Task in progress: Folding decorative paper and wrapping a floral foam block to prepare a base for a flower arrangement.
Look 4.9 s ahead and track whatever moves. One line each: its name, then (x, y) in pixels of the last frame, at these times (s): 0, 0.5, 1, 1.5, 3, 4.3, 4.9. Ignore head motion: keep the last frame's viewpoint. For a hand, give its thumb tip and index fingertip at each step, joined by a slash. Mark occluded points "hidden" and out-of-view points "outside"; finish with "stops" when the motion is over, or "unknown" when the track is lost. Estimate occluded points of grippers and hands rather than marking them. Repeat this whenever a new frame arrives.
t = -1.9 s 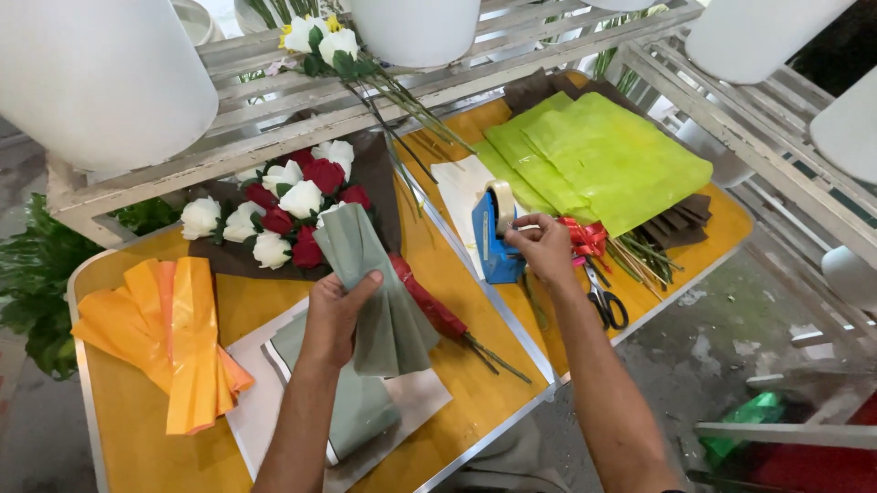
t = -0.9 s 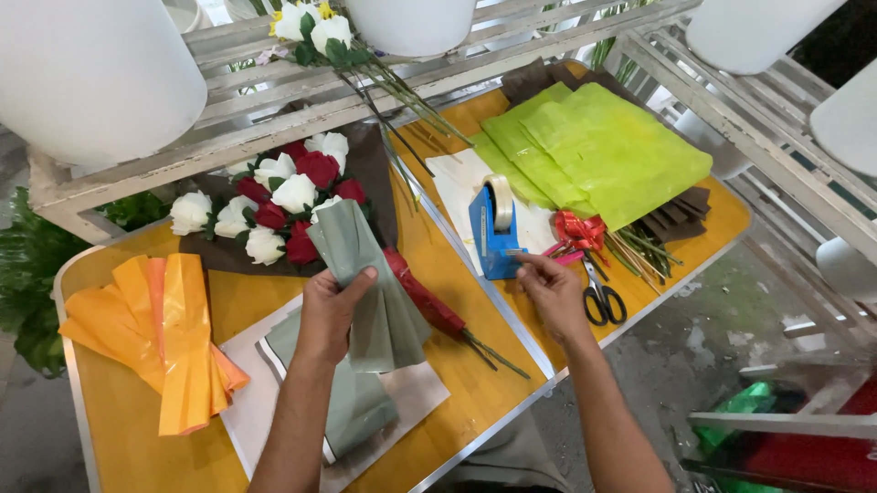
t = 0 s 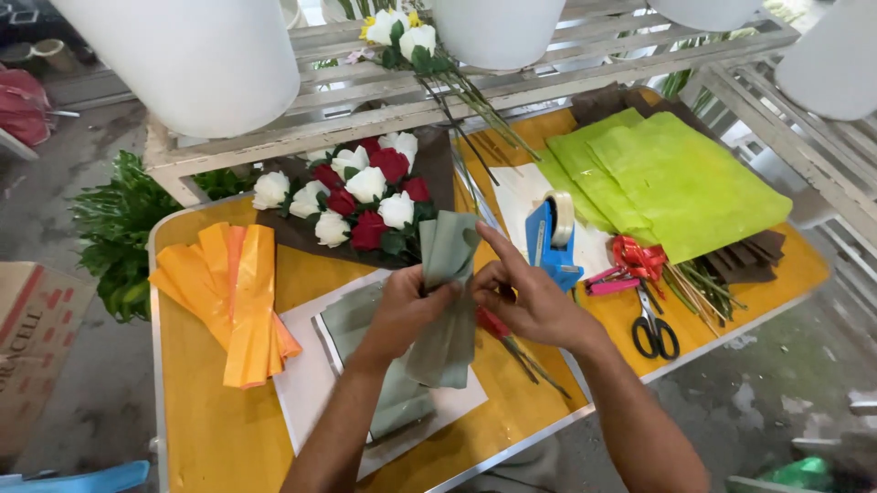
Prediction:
pleated gray-green wrapping paper with white border: (447, 299) (455, 294) (458, 291) (456, 292) (443, 287) (300, 219) (229, 279)
piece of clear tape: (503, 278) (453, 283) (461, 281) (463, 281) (460, 281) hidden hidden
left hand: (460, 288)/(459, 287) (453, 281)/(457, 286) (460, 275)/(465, 286) (457, 277)/(453, 288) (455, 279)/(445, 285) (137, 294)/(115, 244) (174, 260)/(155, 227)
right hand: (481, 297)/(482, 222) (471, 288)/(470, 210) (472, 286)/(475, 207) (472, 287)/(473, 204) (464, 285)/(468, 278) (306, 255)/(289, 235) (358, 347)/(364, 294)

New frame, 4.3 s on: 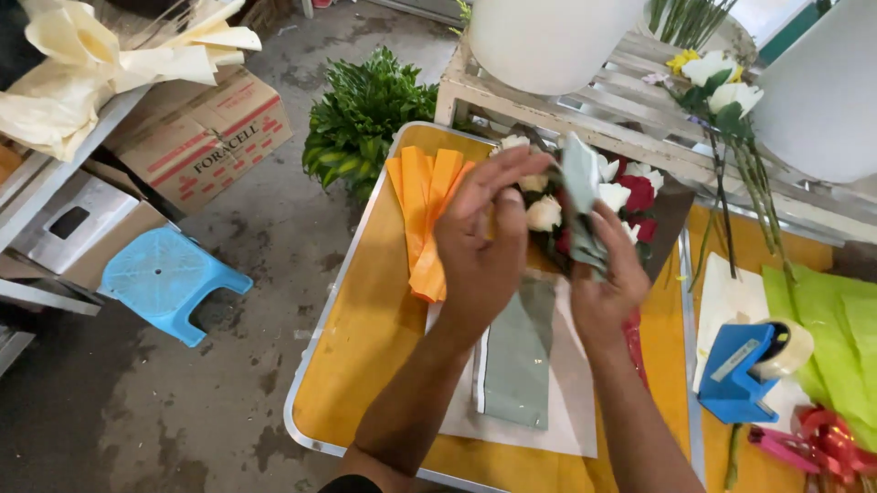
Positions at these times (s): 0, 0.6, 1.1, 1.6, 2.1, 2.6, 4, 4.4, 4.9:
pleated gray-green wrapping paper with white border: (582, 203) (464, 207) stops
gray-green wrapping sheet with white border: (515, 352) (512, 353) (634, 306) (654, 378) (652, 298) (679, 303) (643, 338) (632, 331) (631, 318)
left hand: (519, 198)/(534, 150) (525, 182)/(531, 148) (630, 228)/(610, 211) (663, 287)/(621, 243) (647, 272)/(635, 225) (670, 293)/(678, 272) (613, 253)/(625, 222) (612, 276)/(634, 228) (666, 271)/(663, 275)
right hand: (577, 238)/(590, 215) (514, 330)/(547, 291) (681, 343)/(711, 344) (697, 391)/(707, 417) (686, 388)/(691, 379) (658, 318)/(704, 308) (761, 351)/(764, 339) (731, 346)/(738, 314) (691, 343)/(730, 313)

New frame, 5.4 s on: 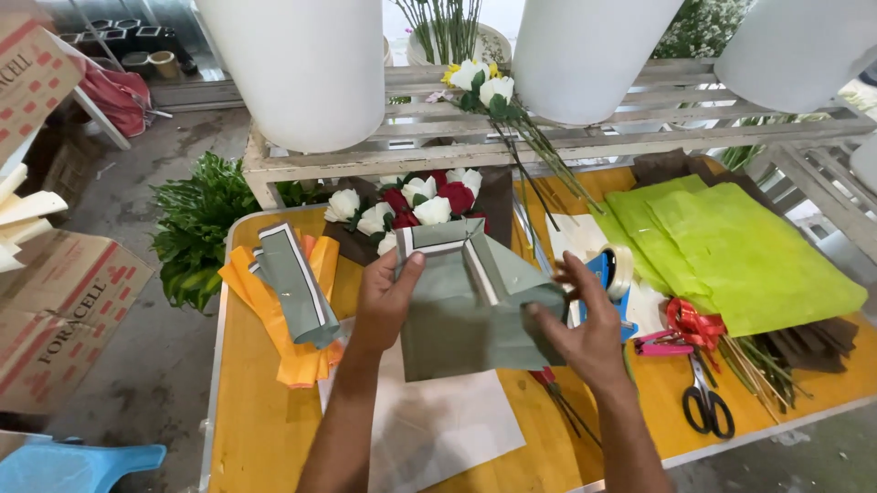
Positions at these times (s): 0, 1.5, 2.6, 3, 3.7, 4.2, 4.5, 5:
gray-green wrapping sheet with white border: (473, 301) (521, 275) (473, 320) (485, 339) (473, 304) (433, 252) (438, 262) (444, 290)
left hand: (423, 245)/(433, 267) (484, 286)/(479, 265) (451, 306)/(452, 316) (454, 319)/(462, 292) (374, 250)/(393, 229) (353, 242)/(354, 226) (361, 244)/(358, 230) (378, 306)/(366, 280)
right hand: (533, 303)/(564, 256) (481, 282)/(481, 271) (530, 271)/(530, 241) (521, 256)/(525, 223) (539, 272)/(542, 262) (530, 238)/(537, 205) (515, 298)/(539, 250) (507, 310)/(502, 302)

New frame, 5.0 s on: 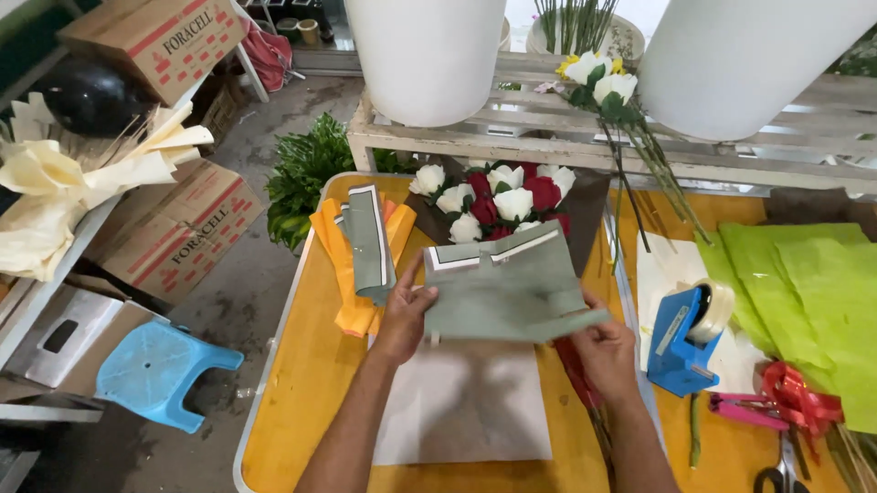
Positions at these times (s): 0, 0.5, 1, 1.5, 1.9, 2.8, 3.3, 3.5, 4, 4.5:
gray-green wrapping sheet with white border: (504, 285) (511, 280) (502, 279) (518, 267) (514, 268) (518, 270) (514, 281) (520, 276) (508, 283) (523, 282)
left hand: (436, 283)/(431, 256) (456, 304)/(453, 286) (442, 294)/(428, 308) (439, 295)/(437, 284) (437, 286)/(435, 288) (448, 303)/(443, 279) (448, 302)/(434, 263) (451, 301)/(441, 270) (449, 310)/(445, 280) (448, 310)/(446, 295)
right hand: (566, 322)/(563, 312) (577, 319)/(579, 321) (548, 330)/(564, 321) (567, 320)/(575, 303) (569, 312)/(572, 317) (572, 320)/(591, 292) (565, 319)/(571, 300) (568, 313)/(577, 298) (563, 316)/(577, 295) (571, 320)/(577, 318)

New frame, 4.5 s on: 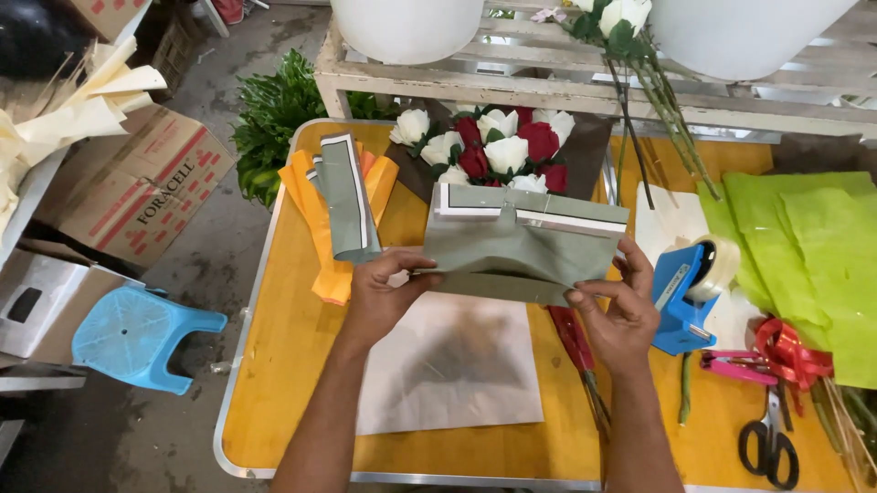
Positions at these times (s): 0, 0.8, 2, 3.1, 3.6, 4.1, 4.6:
gray-green wrapping sheet with white border: (521, 245) (514, 272) (498, 292) (506, 283) (502, 286) (497, 285) (504, 271)
left hand: (439, 277)/(436, 261) (450, 287)/(457, 257) (439, 260)/(433, 239) (446, 274)/(441, 250) (439, 274)/(432, 241) (437, 267)/(435, 252) (444, 292)/(441, 255)
right hand: (573, 286)/(580, 284) (583, 276)/(594, 261) (566, 272)/(571, 260) (578, 270)/(576, 258) (573, 281)/(603, 244) (572, 279)/(566, 267) (565, 290)/(570, 263)

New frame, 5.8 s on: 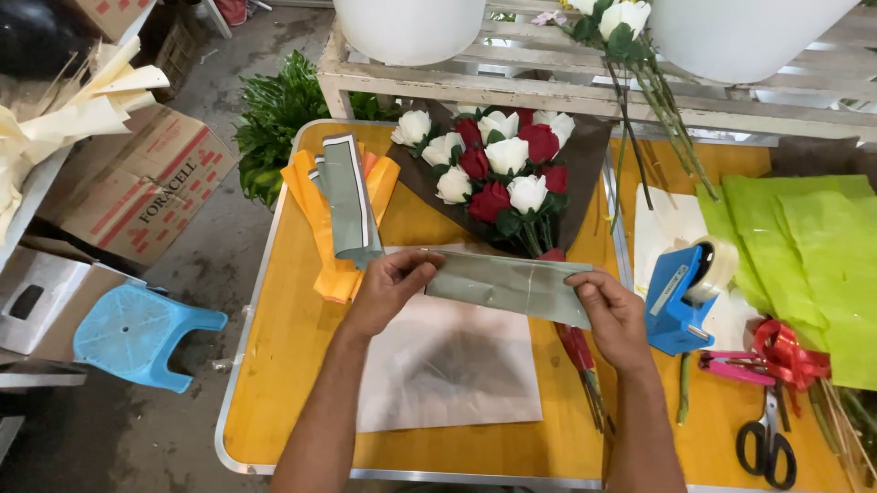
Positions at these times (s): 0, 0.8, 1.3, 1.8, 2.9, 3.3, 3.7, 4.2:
gray-green wrapping sheet with white border: (507, 286) (509, 279) (505, 269) (502, 269) (437, 265) (431, 286) (433, 293) (476, 331)
left hand: (435, 267)/(441, 258) (434, 274)/(436, 257) (440, 277)/(438, 259) (434, 260)/(437, 265) (372, 229)/(406, 210) (412, 244)/(420, 231) (416, 243)/(418, 264) (473, 273)/(485, 282)
right hand: (587, 283)/(571, 281) (572, 304)/(570, 281) (581, 279)/(565, 279) (572, 287)/(563, 280) (488, 338)/(474, 334) (444, 361)/(442, 347) (454, 370)/(454, 322) (497, 265)/(504, 275)

